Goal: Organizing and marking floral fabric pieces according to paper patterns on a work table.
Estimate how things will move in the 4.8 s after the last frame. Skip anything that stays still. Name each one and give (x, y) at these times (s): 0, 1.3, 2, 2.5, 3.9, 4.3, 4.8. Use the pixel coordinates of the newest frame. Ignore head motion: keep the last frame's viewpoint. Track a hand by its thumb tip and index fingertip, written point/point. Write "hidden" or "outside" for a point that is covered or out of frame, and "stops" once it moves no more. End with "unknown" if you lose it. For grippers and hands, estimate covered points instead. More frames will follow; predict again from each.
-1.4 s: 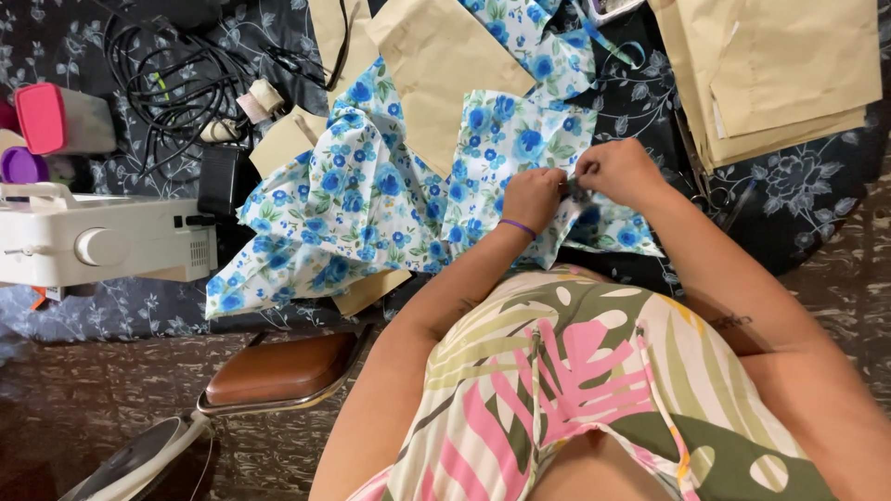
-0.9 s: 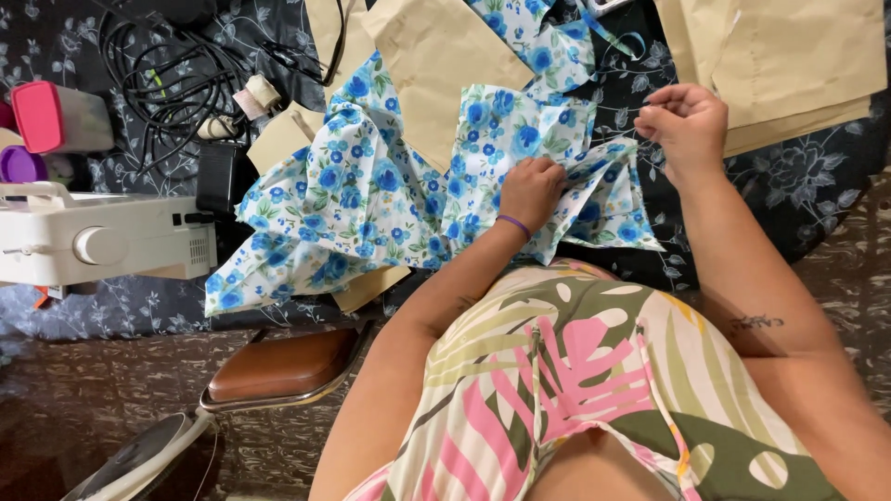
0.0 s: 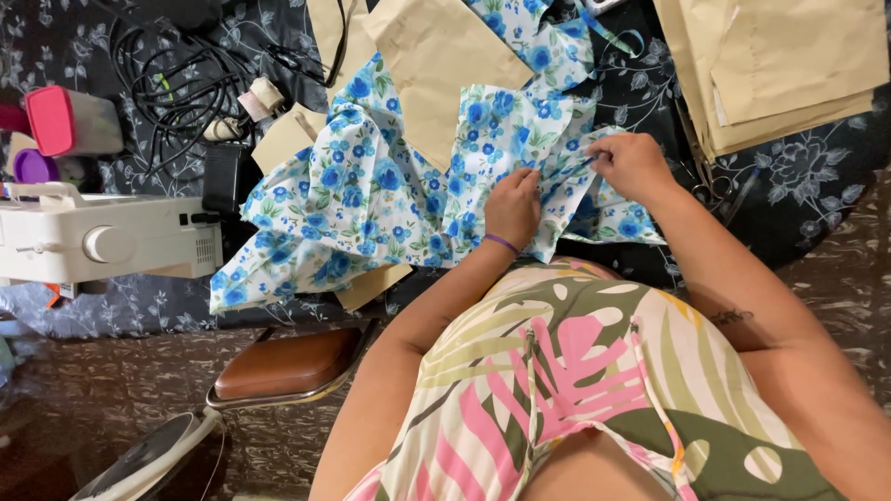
left hand: (535, 188)/(537, 172) (568, 159)/(560, 152) (563, 151)/(557, 133) (566, 144)/(562, 139) (568, 141)/(564, 139) (559, 142)/(554, 141) (563, 143)/(562, 131)
right hand: (595, 165)/(590, 154) (580, 136)/(577, 129) (577, 132)/(572, 127) (590, 126)/(595, 113) (599, 127)/(603, 122) (587, 128)/(594, 127) (578, 127)/(581, 127)

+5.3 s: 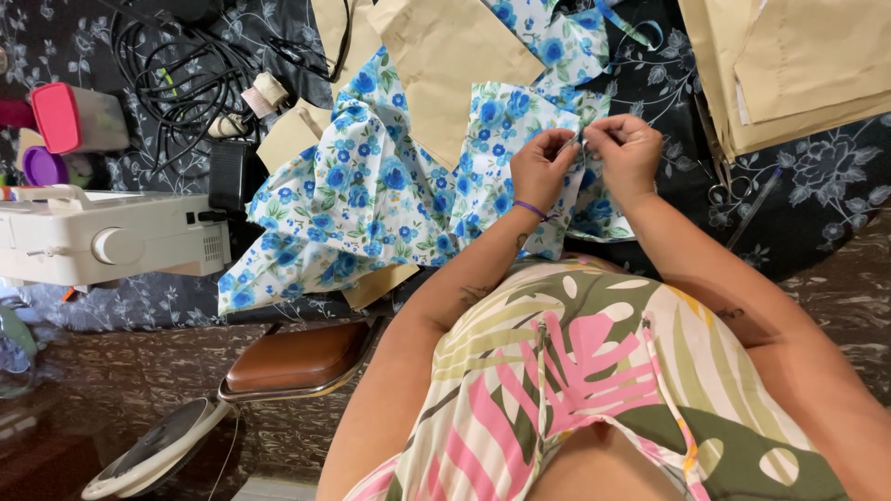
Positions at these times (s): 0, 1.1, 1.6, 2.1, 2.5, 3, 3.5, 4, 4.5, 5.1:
small blue floral fabric piece: (546, 161) (546, 162) (557, 166) (551, 176) (533, 180) (517, 179) (521, 181) (522, 183) (548, 197) (544, 202)
left hand: (575, 146)/(573, 134) (577, 143)/(586, 135) (543, 137)/(550, 125) (470, 158)/(471, 147) (424, 181)/(424, 175) (395, 197)/(398, 193) (395, 187)/(393, 180) (432, 199)/(427, 196) (506, 189)/(494, 154) (469, 230)/(477, 227)
right hand: (586, 126)/(592, 126) (591, 131)/(597, 126) (590, 171)/(604, 162) (600, 210)/(609, 194) (616, 184)/(625, 163) (615, 186)/(614, 173) (629, 182)/(643, 164) (588, 247)/(600, 202) (580, 257)/(587, 220) (529, 275)/(520, 268)

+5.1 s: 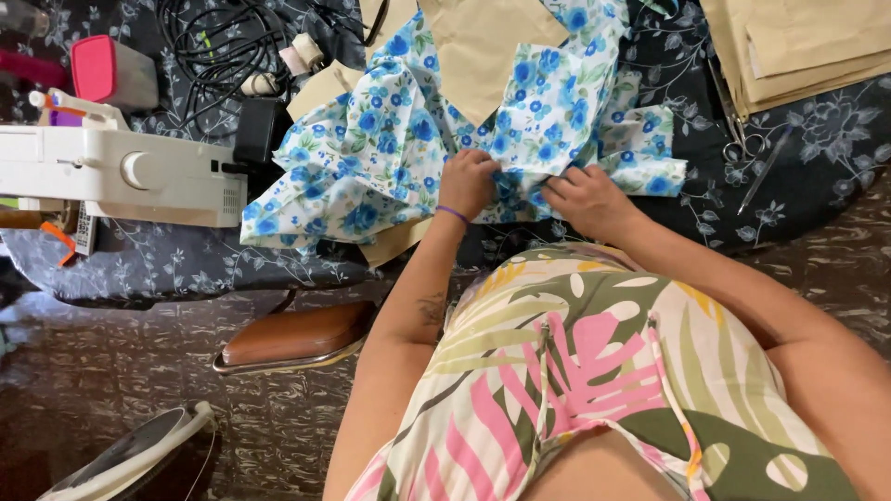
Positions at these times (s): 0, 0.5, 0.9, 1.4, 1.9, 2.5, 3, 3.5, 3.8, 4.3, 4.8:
small blue floral fabric piece: (568, 132) (565, 137) (612, 153) (594, 174) (585, 137) (622, 16) (564, 122) (565, 122) (564, 122) (571, 108) (568, 120)
left hand: (490, 173)/(498, 171) (492, 166)/(487, 157) (481, 122)/(529, 113) (484, 150)/(512, 150) (470, 106)/(518, 107) (498, 64)/(513, 37) (540, 232)/(533, 190) (559, 218)/(550, 170) (546, 200)/(543, 182) (540, 176)/(536, 179) (523, 207)/(527, 194)
right hand: (553, 198)/(545, 191) (626, 157)/(614, 159) (743, 117)/(699, 101) (659, 126)/(680, 128) (691, 92)/(679, 77) outside (583, 218)/(602, 192) (597, 180)/(597, 175) (604, 173)/(595, 175) (609, 175)/(598, 174) (611, 199)/(589, 185)

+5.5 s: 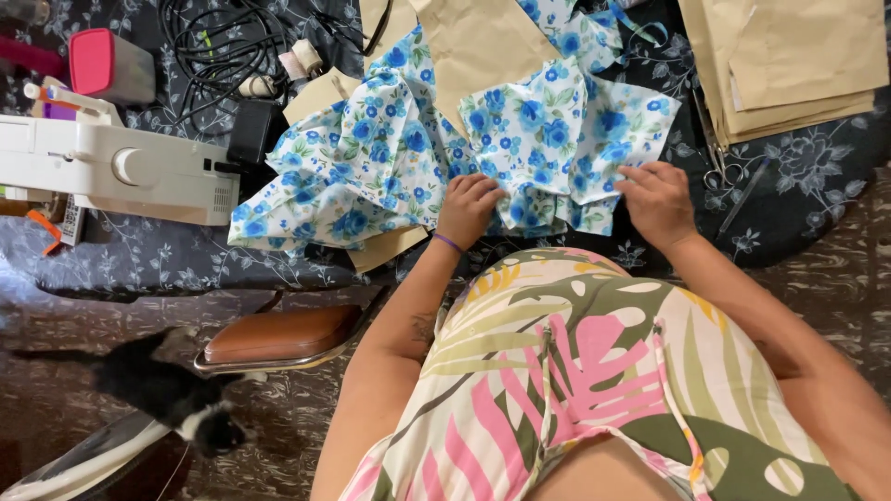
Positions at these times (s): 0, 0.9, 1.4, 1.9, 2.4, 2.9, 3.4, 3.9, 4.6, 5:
small blue floral fabric piece: (565, 139) (582, 147) (579, 148) (590, 148) (594, 139) stops
left hand: (496, 194)/(503, 193) (495, 100)/(477, 125) (500, 170)/(479, 159) (500, 182)/(495, 177) (584, 237)/(578, 171) (562, 206)/(555, 190) (554, 205)/(554, 205) (565, 199)/(563, 210) (559, 201)/(563, 203) (568, 197)/(565, 204)
right hand: (626, 182)/(618, 185) (675, 103)/(670, 105) (650, 171)/(680, 154) (676, 166)/(692, 158) (579, 198)/(592, 185) (599, 205)/(616, 160) (564, 225)/(569, 192) (565, 236)/(561, 205) (575, 213)/(578, 206) (563, 225)/(567, 213)

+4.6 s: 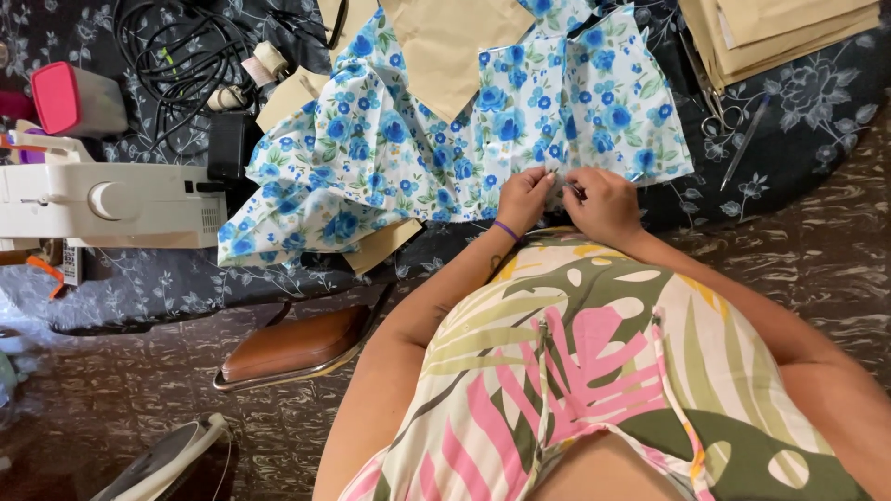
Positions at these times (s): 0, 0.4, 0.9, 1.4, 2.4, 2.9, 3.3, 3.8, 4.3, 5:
left hand: (549, 178)/(553, 179) (557, 172)/(555, 180) (553, 170)/(547, 191) (555, 173)/(555, 180) (569, 166)/(565, 164) (574, 162)/(570, 160) (575, 162)/(573, 158) (574, 157)/(571, 152) (578, 155)/(577, 153) (579, 150)/(577, 151)
right hand: (565, 189)/(567, 182) (554, 203)/(557, 190) (689, 116)/(702, 98) (695, 112)/(697, 118) (578, 155)/(570, 152) (575, 156)/(567, 152) (577, 151)/(571, 147) (580, 133)/(570, 135) (577, 141)/(574, 136) (580, 132)/(575, 127)

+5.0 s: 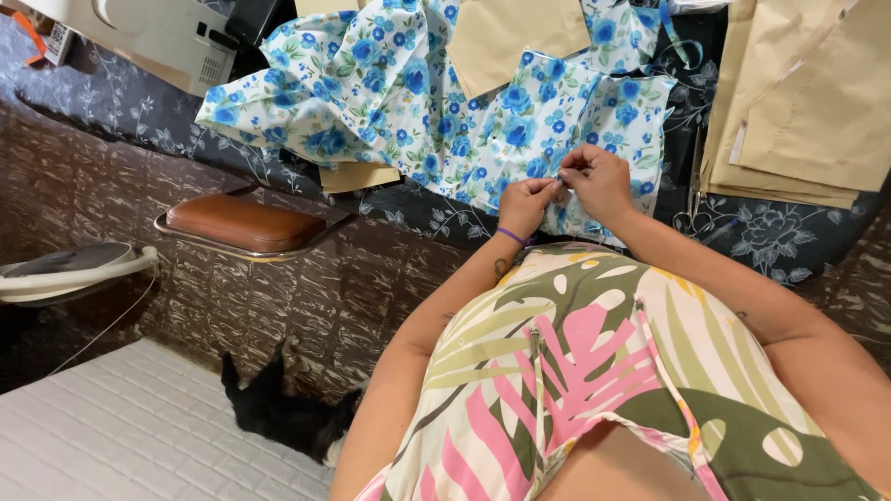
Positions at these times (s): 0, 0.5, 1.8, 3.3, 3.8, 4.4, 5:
small blue floral fabric piece: (575, 142) (577, 143) (573, 159) (583, 144) (578, 143) (573, 150) (565, 209)
left hand: (558, 183)/(558, 183) (571, 190)/(565, 173) (480, 222)/(487, 184) (563, 81)/(581, 66) (574, 90)/(575, 83) (541, 176)/(529, 180) (502, 271)/(502, 270)
right hand: (564, 169)/(563, 162) (576, 166)/(575, 158) (624, 239)/(655, 202) (617, 95)/(615, 73) (606, 76)/(603, 69) (605, 182)/(602, 191) (549, 265)/(584, 232)

